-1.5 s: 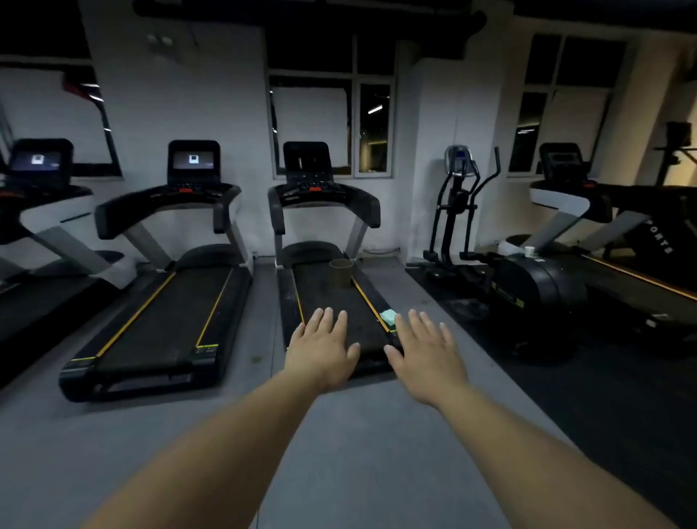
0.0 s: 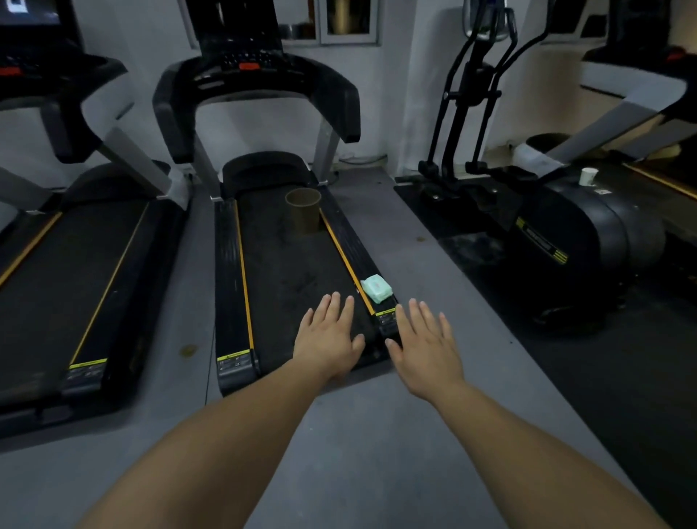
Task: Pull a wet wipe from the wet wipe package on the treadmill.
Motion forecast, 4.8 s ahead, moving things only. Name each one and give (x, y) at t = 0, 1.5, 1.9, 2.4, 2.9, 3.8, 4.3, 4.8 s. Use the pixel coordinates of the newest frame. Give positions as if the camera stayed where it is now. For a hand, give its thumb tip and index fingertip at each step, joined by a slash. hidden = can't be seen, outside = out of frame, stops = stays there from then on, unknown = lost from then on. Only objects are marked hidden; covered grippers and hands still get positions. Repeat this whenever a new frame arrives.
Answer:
left hand: (360, 329)/(348, 292) (376, 269)/(364, 250) (377, 285)/(363, 269) (376, 295)/(365, 281) stops
right hand: (390, 335)/(401, 302) (378, 264)/(383, 260) (375, 282)/(384, 277) (371, 292)/(379, 288) (385, 284)/(388, 281) (374, 292)/(376, 287) (376, 291)/(375, 289) (375, 282)/(378, 286)

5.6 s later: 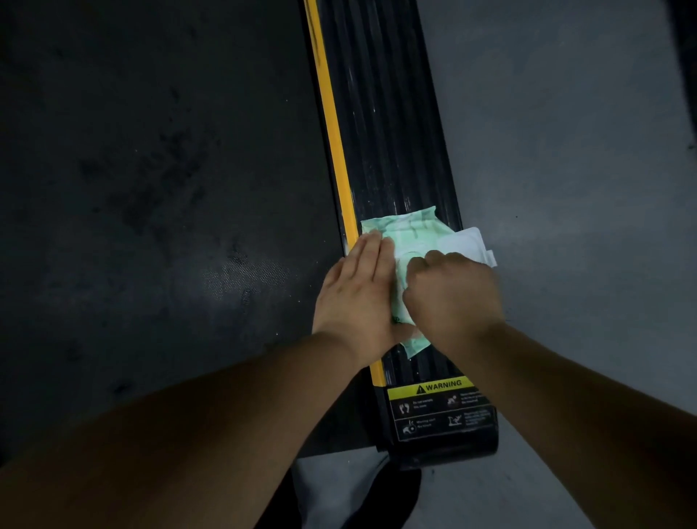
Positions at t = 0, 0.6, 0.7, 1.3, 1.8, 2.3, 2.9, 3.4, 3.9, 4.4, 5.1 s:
green wet wipe package with flip lid: (403, 273) (415, 277) (415, 276) (415, 279) (415, 279) hidden hidden (410, 273) (410, 273) (423, 273) (440, 246)
white wet wipe: hidden (421, 292) (421, 291) (424, 285) (439, 284) hidden hidden hidden (430, 286) (365, 259) (435, 293)
left hand: (421, 321)/(386, 231) (429, 312)/(401, 231) stops
right hand: (436, 304)/(432, 301) (430, 277)/(439, 301) (437, 278)/(442, 301) (446, 283)/(452, 304) (478, 286)/(474, 301) unknown

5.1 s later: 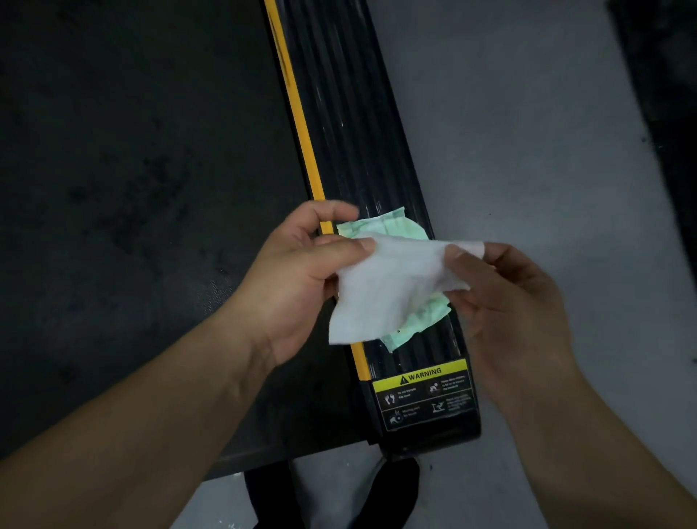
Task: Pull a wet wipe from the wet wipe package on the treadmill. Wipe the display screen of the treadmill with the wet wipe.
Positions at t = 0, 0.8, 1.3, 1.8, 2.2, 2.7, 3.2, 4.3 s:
white wet wipe: (394, 281) (411, 291) (407, 321) (416, 299) (407, 281) hidden hidden hidden
left hand: (373, 252)/(363, 225) (361, 263)/(358, 287) (357, 240)/(387, 280) (386, 303)/(402, 263) (362, 265)/(377, 228) unknown
right hand: (446, 255)/(456, 253) (452, 265)/(439, 267) (454, 252)/(430, 266) (475, 239)/(439, 250) (465, 300)/(433, 249) unknown

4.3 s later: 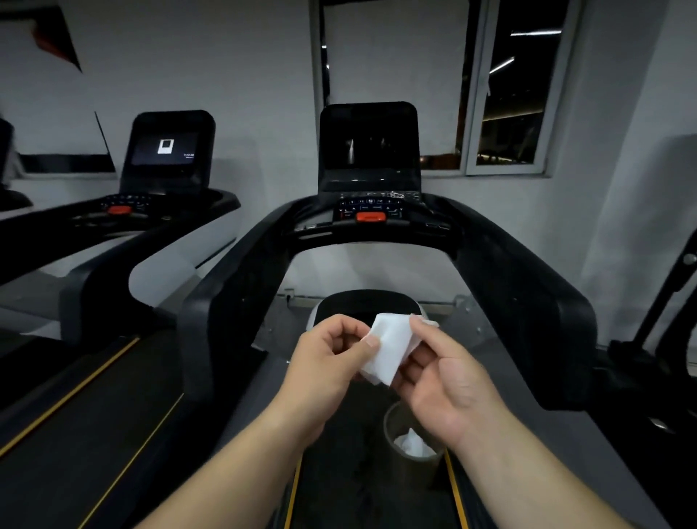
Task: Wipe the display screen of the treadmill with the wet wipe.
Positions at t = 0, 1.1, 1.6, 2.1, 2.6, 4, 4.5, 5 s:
white wet wipe: (391, 346) (367, 116) (358, 116) (361, 128) (356, 137) (355, 131) (351, 138) (348, 145)
left hand: (376, 340)/(375, 341) (355, 115)/(359, 111) (326, 128)/(316, 102) (334, 136)/(327, 110) (327, 149)/(326, 125) (325, 155)/(324, 129) stops
right hand: (408, 320)/(394, 321) (377, 104)/(370, 112) (363, 110)/(362, 108) (364, 124)/(362, 122) (359, 134)/(357, 133) (346, 139)/(350, 135) (342, 146)/(345, 143) (338, 152)/(341, 152)

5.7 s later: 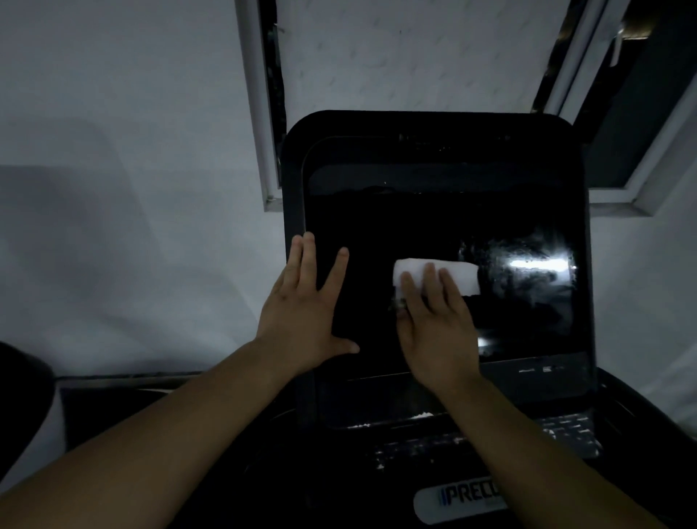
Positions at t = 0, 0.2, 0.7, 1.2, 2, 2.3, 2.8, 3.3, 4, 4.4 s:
white wet wipe: (436, 278) (382, 298) (387, 304) (414, 304) (365, 343) (433, 333) (443, 312) (446, 328) (433, 342) (468, 327)
left hand: (363, 346)/(341, 242) (358, 354)/(337, 252) (353, 373)/(336, 268) (356, 375)/(340, 272) (345, 371)/(340, 273) (345, 379)/(341, 276) (347, 381)/(342, 276) (350, 379)/(342, 275) (355, 381)/(346, 279) (364, 379)/(350, 283)
right hand: (405, 311)/(407, 286) (356, 343)/(358, 306) (366, 353)/(361, 310) (389, 349)/(391, 306) (352, 393)/(338, 353) (408, 375)/(414, 329) (413, 340)/(421, 308) (421, 360)/(426, 325) (403, 391)/(409, 339) (444, 367)/(446, 323)

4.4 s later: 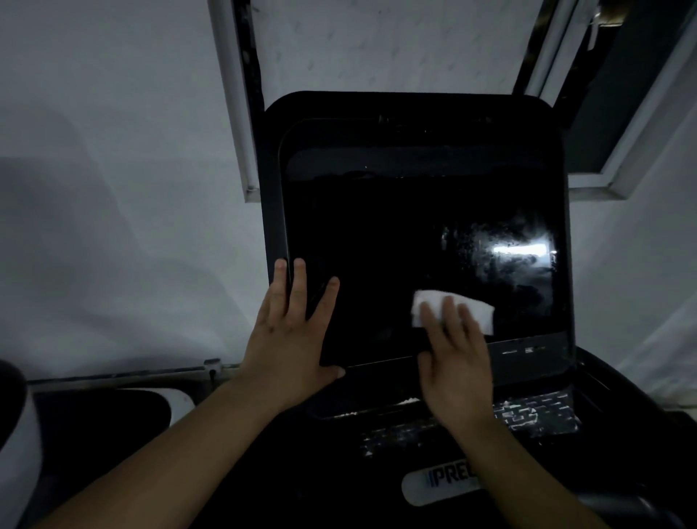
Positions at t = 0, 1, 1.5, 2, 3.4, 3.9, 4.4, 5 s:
white wet wipe: (452, 311) (441, 294) (446, 284) (439, 238) (450, 247) (455, 215) (468, 271) (471, 285)
left hand: (349, 367)/(332, 271) (393, 383)/(378, 304) (390, 333)/(370, 251) (396, 311)/(377, 225) (395, 312)/(375, 225) (447, 284)/(421, 207) (446, 294)/(419, 209) (447, 305)/(419, 210)
right hand: (430, 351)/(431, 308) (419, 335)/(415, 294) (426, 327)/(420, 286) (418, 279)/(413, 243) (431, 290)/(425, 252) (431, 258)/(429, 222) (450, 310)/(443, 274) (455, 330)/(447, 287)

